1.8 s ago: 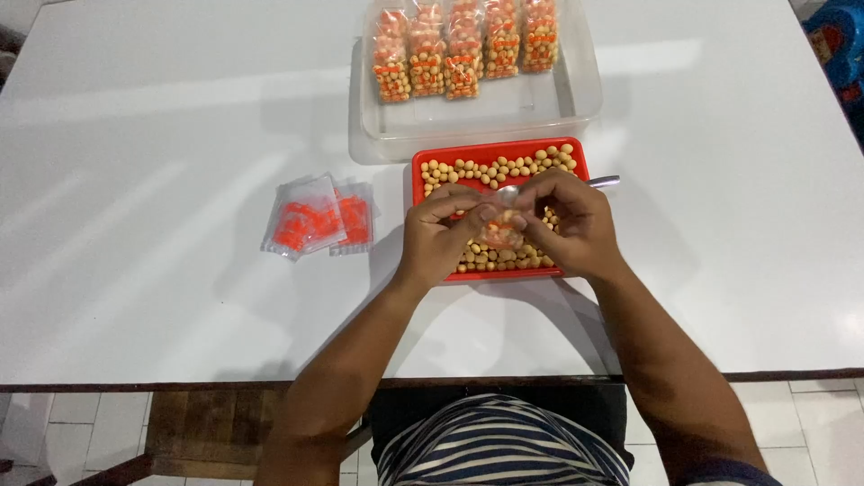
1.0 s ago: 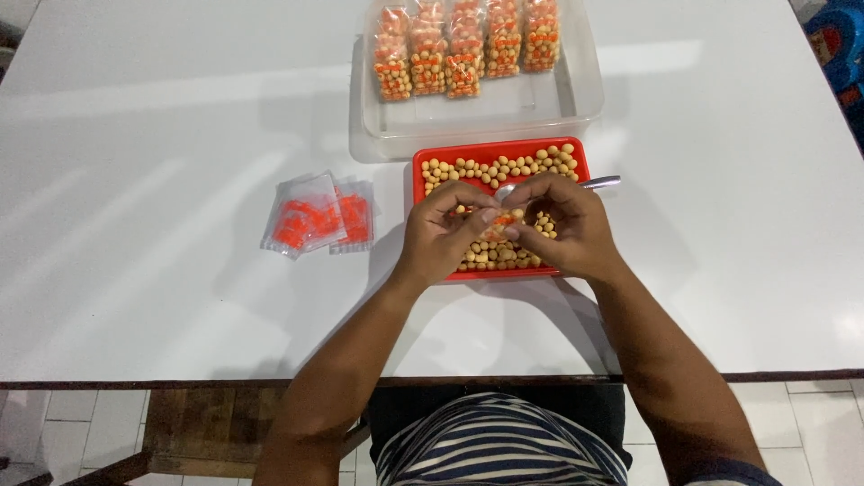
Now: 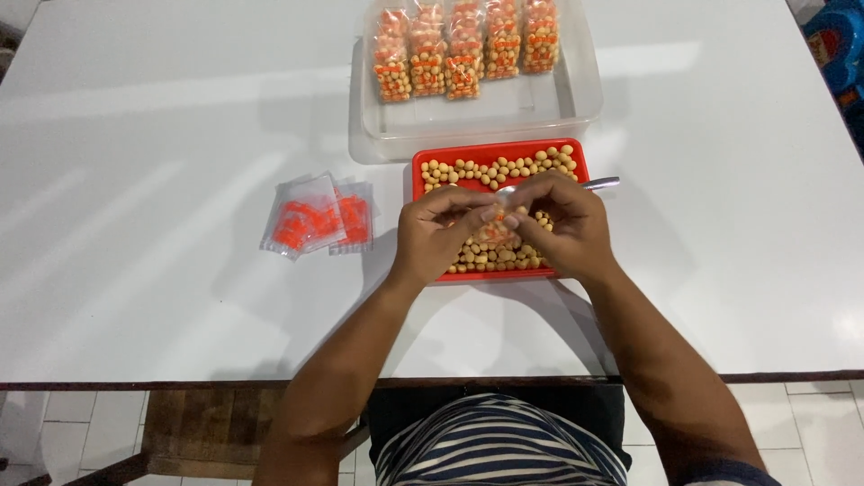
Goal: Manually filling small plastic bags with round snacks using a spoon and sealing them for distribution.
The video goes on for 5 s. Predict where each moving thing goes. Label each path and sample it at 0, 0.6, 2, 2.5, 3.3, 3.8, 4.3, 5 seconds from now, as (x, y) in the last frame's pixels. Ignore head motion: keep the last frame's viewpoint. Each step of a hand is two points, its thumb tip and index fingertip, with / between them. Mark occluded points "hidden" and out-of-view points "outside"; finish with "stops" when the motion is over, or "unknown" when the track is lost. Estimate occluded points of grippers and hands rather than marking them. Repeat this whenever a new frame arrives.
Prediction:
left hand: (496, 210)/(496, 194) (478, 201)/(480, 194) (469, 196)/(465, 198) (468, 194)/(468, 196) (477, 199)/(481, 197) (487, 204)/(484, 194) (482, 206)/(479, 204) (474, 195)/(474, 205)
right hand: (505, 220)/(513, 205) (517, 201)/(519, 198) (515, 201)/(514, 190) (515, 199)/(518, 197) (514, 200)/(512, 199) (517, 198)/(520, 198) (513, 200)/(515, 202) (524, 195)/(522, 203)

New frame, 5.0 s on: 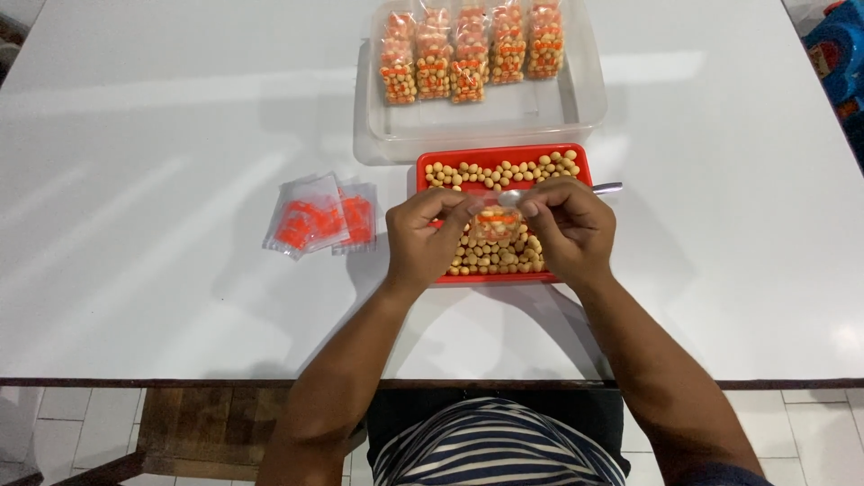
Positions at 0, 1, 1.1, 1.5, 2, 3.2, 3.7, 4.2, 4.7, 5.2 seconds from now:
small clear snack bag with orange print: (495, 219) (500, 154) (501, 131) (510, 64) (506, 72) stops
small clear snack bag with orange print: hidden hidden hidden hidden hidden hidden hidden (496, 185) (484, 205) (446, 195)
metal spoon: (514, 197) (514, 197) (514, 197) (514, 197) (514, 197) (514, 197) (514, 197) (514, 197) (514, 197) (546, 167)
left hand: (480, 198)/(479, 208) (485, 127)/(480, 133) (478, 99)/(475, 108) (469, 99)/(460, 111) (476, 106)/(464, 116) (325, 223)/(336, 204) (328, 208)/(332, 216) (496, 207)/(496, 184) (498, 183)/(502, 186) (455, 174)/(461, 169)
right hand: (528, 199)/(526, 207) (524, 137)/(530, 135) (525, 109)/(527, 109) (528, 47)/(528, 48) (519, 60)/(527, 59) (520, 178)/(527, 163) (520, 194)/(527, 178) (511, 189)/(508, 183) (506, 201)/(515, 194) (586, 203)/(599, 189)

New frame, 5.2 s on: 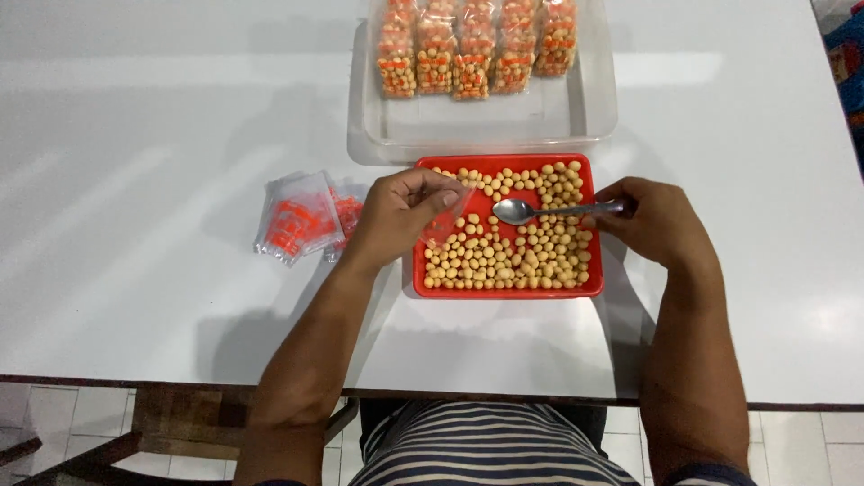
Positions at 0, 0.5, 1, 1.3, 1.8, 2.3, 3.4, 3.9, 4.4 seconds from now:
small clear snack bag with orange print: (444, 216) (430, 200) (428, 220) (424, 222) (425, 235) (439, 223) (443, 221) (444, 225) (446, 234)
metal spoon: (551, 211) (569, 182) (504, 220) (488, 230) (510, 207) (546, 161) (543, 166) (547, 172) (544, 178)
left hand: (455, 196)/(460, 189) (442, 178)/(438, 192) (445, 200)/(427, 203) (446, 196)/(434, 200) (449, 210)/(434, 205) (453, 211)/(452, 204) (456, 204)/(448, 205) (455, 208)/(450, 207) (459, 210)/(464, 210)
right hand: (586, 221)/(601, 205) (611, 167)/(611, 167) (527, 205)/(527, 202) (507, 207)/(504, 208) (543, 179)/(536, 179) (596, 133)/(585, 132) (604, 153)/(596, 149) (611, 153)/(600, 151) (604, 158)/(595, 154)

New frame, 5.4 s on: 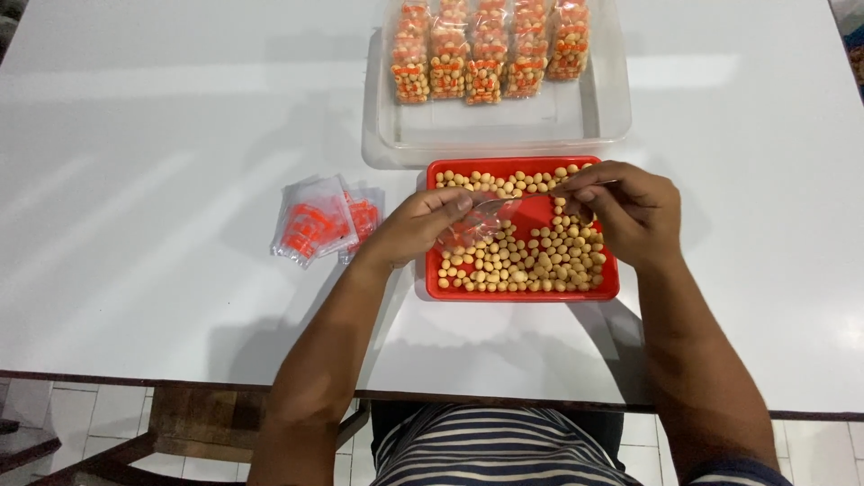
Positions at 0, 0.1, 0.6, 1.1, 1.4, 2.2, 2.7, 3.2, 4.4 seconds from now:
small clear snack bag with orange print: (470, 225) (471, 224) (475, 223) (481, 227) (489, 225) (459, 209) (456, 210) (440, 193) (446, 195)
metal spoon: (532, 196) (538, 193) (519, 205) (523, 202) (528, 199) (519, 198) (517, 195) (558, 171) (530, 186)
left hand: (466, 205)/(490, 210) (467, 200)/(492, 204) (497, 245)/(499, 200) (498, 232)/(494, 205) (497, 249)/(502, 196) (484, 229)/(469, 185) (488, 226)/(469, 187) (473, 215)/(452, 182) (456, 207)/(440, 178)
right hand: (583, 186)/(573, 185) (589, 185)/(577, 185) (553, 199)/(540, 196) (560, 183)/(554, 179) (563, 177)/(558, 175) (567, 201)/(557, 199) (579, 207)/(568, 205) (623, 155)/(612, 152) (572, 162)/(563, 159)

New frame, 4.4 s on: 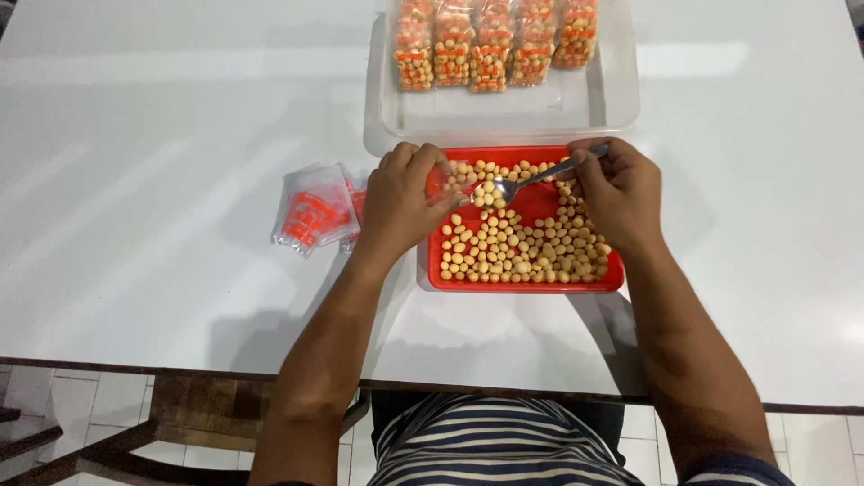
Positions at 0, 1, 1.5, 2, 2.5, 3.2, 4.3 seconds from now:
small clear snack bag with orange print: (450, 185) (481, 204) (481, 206) (483, 202) (482, 198) (445, 179) (446, 188)
metal spoon: (536, 177) (543, 175) (547, 169) (550, 177) (547, 170) (488, 174) (562, 137)
left hand: (460, 198)/(444, 168) (501, 234)/(476, 179) (494, 236)/(499, 179) (496, 211)/(501, 181) (491, 214)/(495, 182) (441, 162)/(449, 148) (474, 216)/(463, 183)
right hand: (579, 152)/(570, 149) (592, 152)/(587, 144) (607, 165)/(597, 163) (611, 161)/(603, 159) (616, 166)/(608, 163) (520, 141)/(519, 145) (605, 90)/(595, 107)

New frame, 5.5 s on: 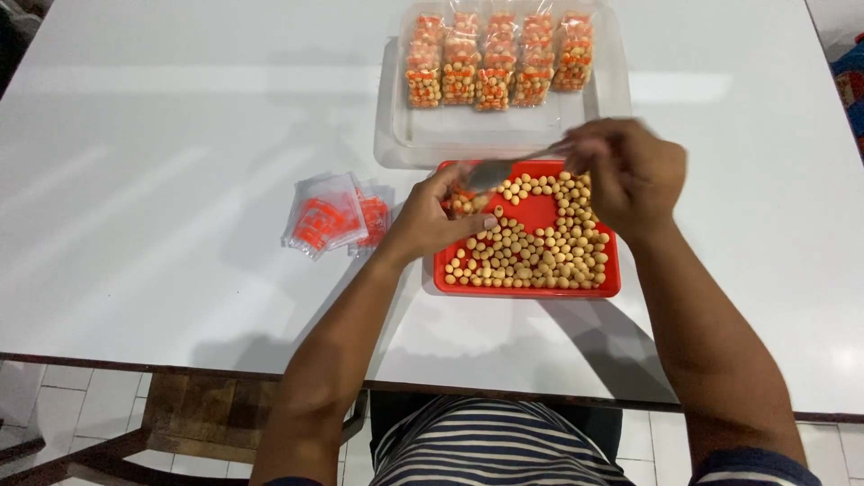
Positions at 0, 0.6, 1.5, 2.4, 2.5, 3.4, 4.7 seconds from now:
small clear snack bag with orange print: (466, 197) (453, 179) (475, 188) (473, 179) (474, 179) (489, 185) (498, 201)
metal spoon: (525, 157) (568, 161) (554, 179) (570, 169) (572, 169) (604, 150) (557, 131)
left hand: (495, 232)/(481, 182) (482, 212)/(453, 176) (486, 211)/(478, 174) (484, 208)/(486, 163) (482, 210)/(477, 166) (496, 209)/(494, 177) (500, 232)/(495, 189)
right hand: (582, 134)/(578, 134) (613, 133)/(611, 138) (587, 158)/(587, 170) (622, 149)/(615, 149) (626, 148)/(618, 149) (660, 123)/(648, 132) (616, 89)/(604, 92)

